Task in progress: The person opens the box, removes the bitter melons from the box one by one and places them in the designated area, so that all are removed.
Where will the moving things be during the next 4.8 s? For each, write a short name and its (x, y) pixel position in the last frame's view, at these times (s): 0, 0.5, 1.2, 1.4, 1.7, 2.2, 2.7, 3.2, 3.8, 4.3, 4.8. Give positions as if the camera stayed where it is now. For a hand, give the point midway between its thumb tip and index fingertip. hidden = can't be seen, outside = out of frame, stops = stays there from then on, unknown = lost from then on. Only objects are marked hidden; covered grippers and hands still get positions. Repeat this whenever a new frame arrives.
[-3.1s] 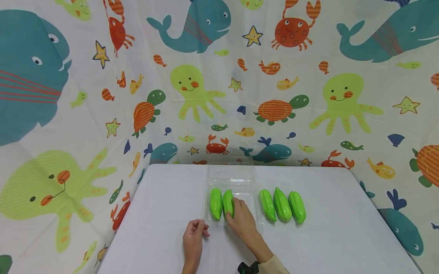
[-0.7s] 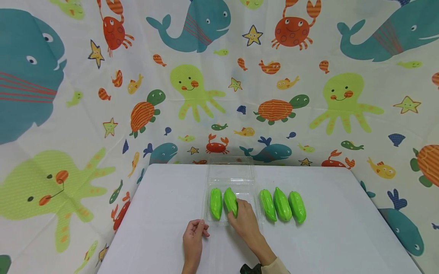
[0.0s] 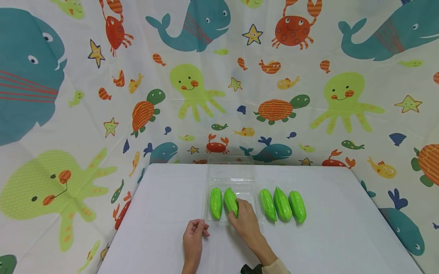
green bitter melon: (231, 202) (231, 203) (234, 200) (235, 201) (238, 200) (242, 200) (245, 200) (247, 199) (251, 199) (256, 198) (261, 197)
right hand: (230, 208) (231, 208) (233, 206) (235, 206) (237, 205) (241, 205) (244, 206) (247, 206) (251, 205) (255, 204) (261, 203)

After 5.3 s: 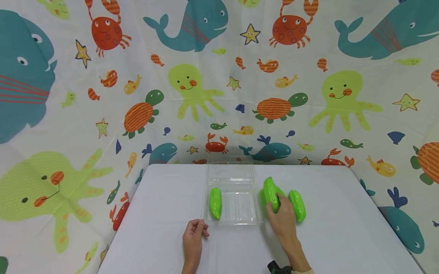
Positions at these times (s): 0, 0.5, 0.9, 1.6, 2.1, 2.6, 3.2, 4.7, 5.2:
green bitter melon: (271, 195) (281, 193) (289, 192) (299, 196) (306, 198) (309, 201) (311, 205) stops
right hand: (271, 200) (282, 199) (290, 199) (301, 202) (307, 205) (311, 208) (313, 212) stops

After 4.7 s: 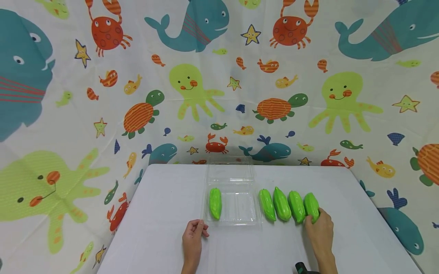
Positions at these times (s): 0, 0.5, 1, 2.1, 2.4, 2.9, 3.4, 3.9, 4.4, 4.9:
right hand: (313, 215) (314, 213) (316, 211) (312, 206) (309, 204) (303, 203) (299, 203) (292, 201) (285, 201) (280, 201)

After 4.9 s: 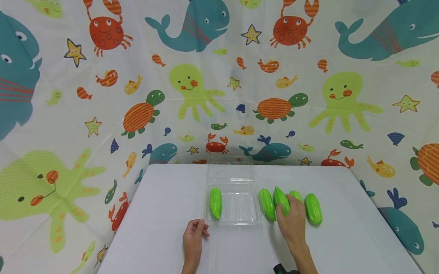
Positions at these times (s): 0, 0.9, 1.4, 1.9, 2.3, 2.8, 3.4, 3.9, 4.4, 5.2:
right hand: (280, 201) (279, 204) (278, 204) (277, 203) (276, 203) (274, 203) (267, 201) (256, 201) (249, 204) (241, 205)

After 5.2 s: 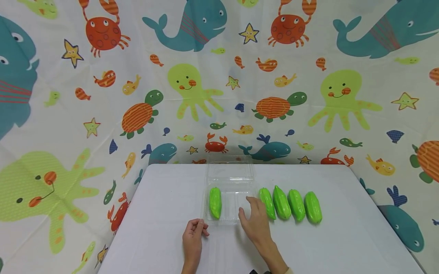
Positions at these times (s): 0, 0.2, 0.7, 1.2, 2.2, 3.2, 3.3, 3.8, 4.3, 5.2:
right hand: (240, 205) (239, 205) (238, 205) (236, 206) (225, 201) (217, 201) (216, 202) (213, 202) (210, 201) (208, 200)

